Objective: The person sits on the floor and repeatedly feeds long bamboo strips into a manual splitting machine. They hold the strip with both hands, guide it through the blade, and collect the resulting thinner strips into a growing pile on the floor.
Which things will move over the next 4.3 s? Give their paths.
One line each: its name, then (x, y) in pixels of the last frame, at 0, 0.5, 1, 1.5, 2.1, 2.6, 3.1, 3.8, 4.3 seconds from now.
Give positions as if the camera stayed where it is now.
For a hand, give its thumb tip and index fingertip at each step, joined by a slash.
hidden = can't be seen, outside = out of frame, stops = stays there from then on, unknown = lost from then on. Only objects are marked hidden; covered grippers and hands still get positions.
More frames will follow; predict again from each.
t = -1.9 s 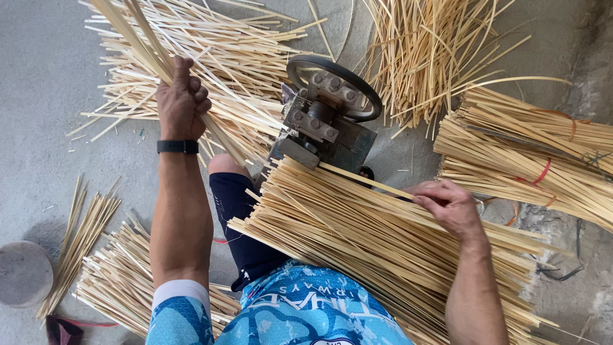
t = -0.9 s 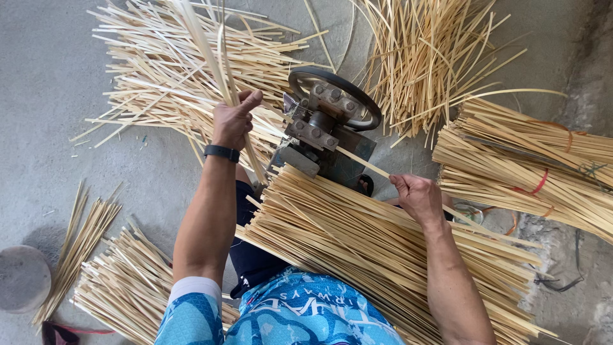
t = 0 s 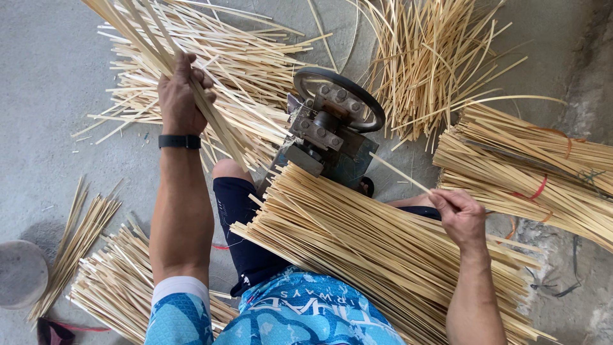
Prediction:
bunch of thin split bamboo strips: (182, 77) (228, 98) (227, 106) (228, 100) (224, 95) (249, 95) (214, 79) (208, 81) (241, 94)
flat bamboo strip: (450, 203) (388, 172) (390, 178) hidden hidden hidden hidden hidden hidden
flat bamboo strip: hidden hidden hidden hidden (441, 206) (280, 110) hidden hidden hidden
flat bamboo strip: hidden hidden hidden hidden hidden hidden hidden (461, 220) (403, 187)
left hand: (178, 54)/(192, 61) (249, 90)/(248, 102) (249, 98)/(250, 101) (238, 90)/(246, 87) (240, 86)/(243, 92) (266, 86)/(273, 95) (225, 63)/(235, 70) (221, 65)/(226, 82) (266, 92)/(263, 93)
right hand: (431, 198)/(430, 194) (376, 168)/(378, 170) (393, 179)/(393, 179) (382, 205)/(383, 205) (406, 189)/(407, 191) (387, 195)/(391, 188) (390, 209)/(390, 205) (448, 217)/(452, 213) (400, 195)/(408, 189)

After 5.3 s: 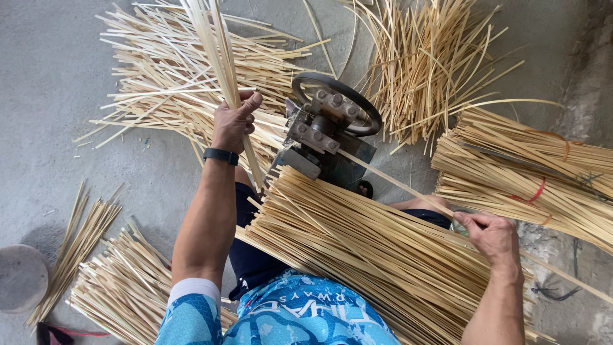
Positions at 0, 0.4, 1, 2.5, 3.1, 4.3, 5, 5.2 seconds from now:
bunch of thin split bamboo strips: (233, 99) (240, 99) (241, 92) (224, 95) (237, 96) (194, 107) (199, 134) (198, 135)
flat bamboo strip: (465, 219) (418, 199) hidden hidden hidden hidden hidden hidden
flat bamboo strip: hidden hidden hidden hidden hidden (447, 214) (420, 183) (380, 179)
left hand: (259, 96)/(256, 95) (267, 98)/(260, 94) (237, 87)/(261, 96) (243, 85)/(251, 94) (261, 92)/(265, 106) (207, 106)/(222, 111) (214, 141)/(225, 141) (213, 145)/(222, 143)
right hand: (457, 219)/(460, 217) (420, 199)/(419, 197) (397, 213)/(401, 202) (386, 216)/(384, 210) (372, 178)/(376, 161) (387, 185)/(390, 180) (412, 182)/(420, 187) (382, 185)/(385, 182)

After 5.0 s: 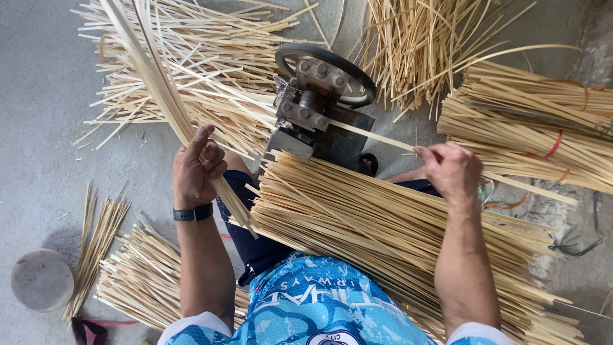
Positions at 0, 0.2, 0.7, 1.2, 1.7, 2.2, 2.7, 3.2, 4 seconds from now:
bunch of thin split bamboo strips: (182, 125) (181, 126) (187, 126) (185, 131) (161, 100) (178, 53) (191, 55) (204, 53) (206, 59)
flat bamboo strip: (421, 151) (379, 151) hidden hidden hidden hidden hidden hidden hidden
flat bamboo strip: hidden hidden (396, 187) (404, 177) (392, 168) (402, 165) (413, 162) (425, 159) (166, 48)
left hand: (199, 130)/(211, 129) (198, 135)/(208, 132) (206, 141)/(216, 139) (210, 135)/(218, 137) (194, 113)/(199, 125) (195, 59)/(210, 60) (210, 60)/(222, 65) (239, 74)/(242, 79) (226, 66)/(239, 73)
right hand: (413, 151)/(422, 155) (382, 158)/(384, 155) (377, 187)/(380, 181) (381, 179)/(382, 176) (384, 178)/(385, 173) unknown

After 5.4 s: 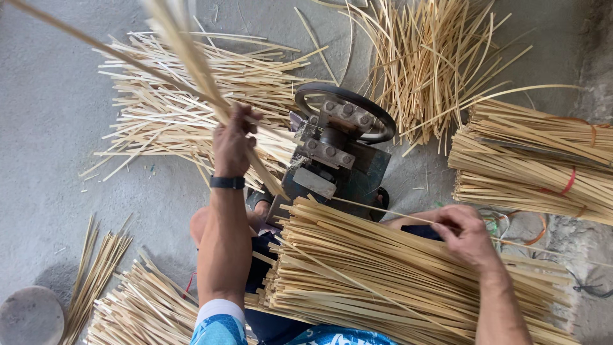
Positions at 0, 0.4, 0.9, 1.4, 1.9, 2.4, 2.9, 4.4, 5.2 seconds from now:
bunch of thin split bamboo strips: (218, 105) (215, 106) (237, 106) (207, 103) (211, 107) (242, 107) (239, 106) (240, 109) (202, 106)
flat bamboo strip: (445, 225) (452, 205) (283, 130) (148, 78) hidden hidden hidden hidden hidden
flat bamboo strip: hidden hidden hidden (429, 233) (467, 206) (366, 170) hidden hidden hidden
flat bamboo strip: hidden hidden hidden hidden hidden hidden (445, 235) (418, 194) hidden
left hand: (234, 106)/(249, 112) (246, 111)/(248, 114) (262, 112)/(272, 121) (222, 102)/(236, 104) (232, 106)/(239, 114) (267, 115)/(272, 117) (262, 112)/(268, 115) (269, 117)/(270, 122) (218, 104)/(230, 107)
right hand: (430, 227)/(431, 221) (434, 204)/(435, 194) (420, 209)/(424, 198) (417, 233)/(416, 227) (452, 205)/(453, 197) (422, 203)/(425, 191) (419, 234)/(420, 226) (418, 197)/(420, 194) (447, 225)/(445, 219)

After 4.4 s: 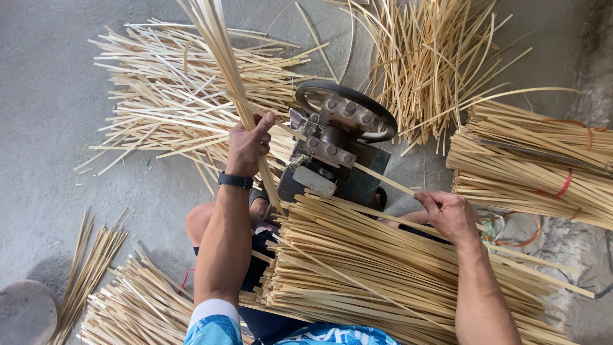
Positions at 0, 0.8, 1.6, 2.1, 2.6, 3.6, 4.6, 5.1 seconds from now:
bunch of thin split bamboo strips: (241, 105) (202, 101) (245, 104) (225, 97) (219, 100) (251, 103) (244, 102) (222, 96)
flat bamboo strip: hidden (463, 228) (318, 146) (164, 68) hidden hidden hidden hidden
flat bamboo strip: hidden hidden hidden (430, 236) (464, 224) (284, 125) hidden hidden
flat bamboo strip: hidden hidden hidden hidden hidden (430, 233) (355, 165) (160, 66)
left hand: (270, 114)/(271, 119) (219, 99)/(231, 103) (267, 108)/(276, 116) (244, 101)/(254, 105) (240, 100)/(246, 107) (282, 116)/(273, 114) (268, 108)/(277, 117) (239, 99)/(249, 110)
right hand: (417, 197)/(418, 195) (445, 225)/(443, 220) (417, 216)/(421, 204) (412, 234)/(411, 226) (437, 216)/(436, 208) (405, 225)/(404, 219) (414, 207)/(419, 193) (439, 221)/(437, 212)

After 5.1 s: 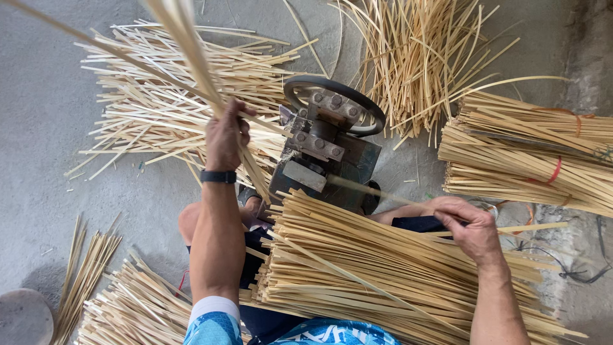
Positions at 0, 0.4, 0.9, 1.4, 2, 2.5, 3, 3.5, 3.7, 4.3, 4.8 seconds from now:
bunch of thin split bamboo strips: (213, 98) (218, 101) (236, 103) (201, 101) (203, 103) (226, 101) (233, 104) (195, 103) (193, 104) (218, 102) (218, 100)
flat bamboo strip: (455, 218) (420, 194) (214, 94) hidden hidden hidden hidden hidden hidden hidden hidden
flat bamboo strip: hidden hidden hidden (412, 243) (445, 225) (432, 198) (233, 104) hidden hidden hidden hidden
flat bamboo strip: hidden hidden hidden hidden hidden hidden hidden (436, 241) (464, 219) (363, 167) (177, 77)
left hand: (231, 100)/(241, 110) (245, 107)/(246, 110) (257, 108)/(267, 118) (218, 100)/(230, 108) (221, 98)/(230, 110) (255, 109)/(257, 108) (252, 104)/(260, 111) (211, 98)/(225, 105) (210, 99)/(222, 107) (243, 100)/(247, 107) (236, 97)/(248, 104)
right hand: (434, 215)/(432, 207) (412, 194)/(411, 185) (402, 226)/(400, 218) (400, 242)/(400, 234) (425, 221)/(422, 218) (417, 193)/(420, 185) (404, 223)/(408, 216) (414, 233)/(410, 230) (437, 210)/(434, 205) (393, 182)/(396, 176) (393, 237)/(393, 229)

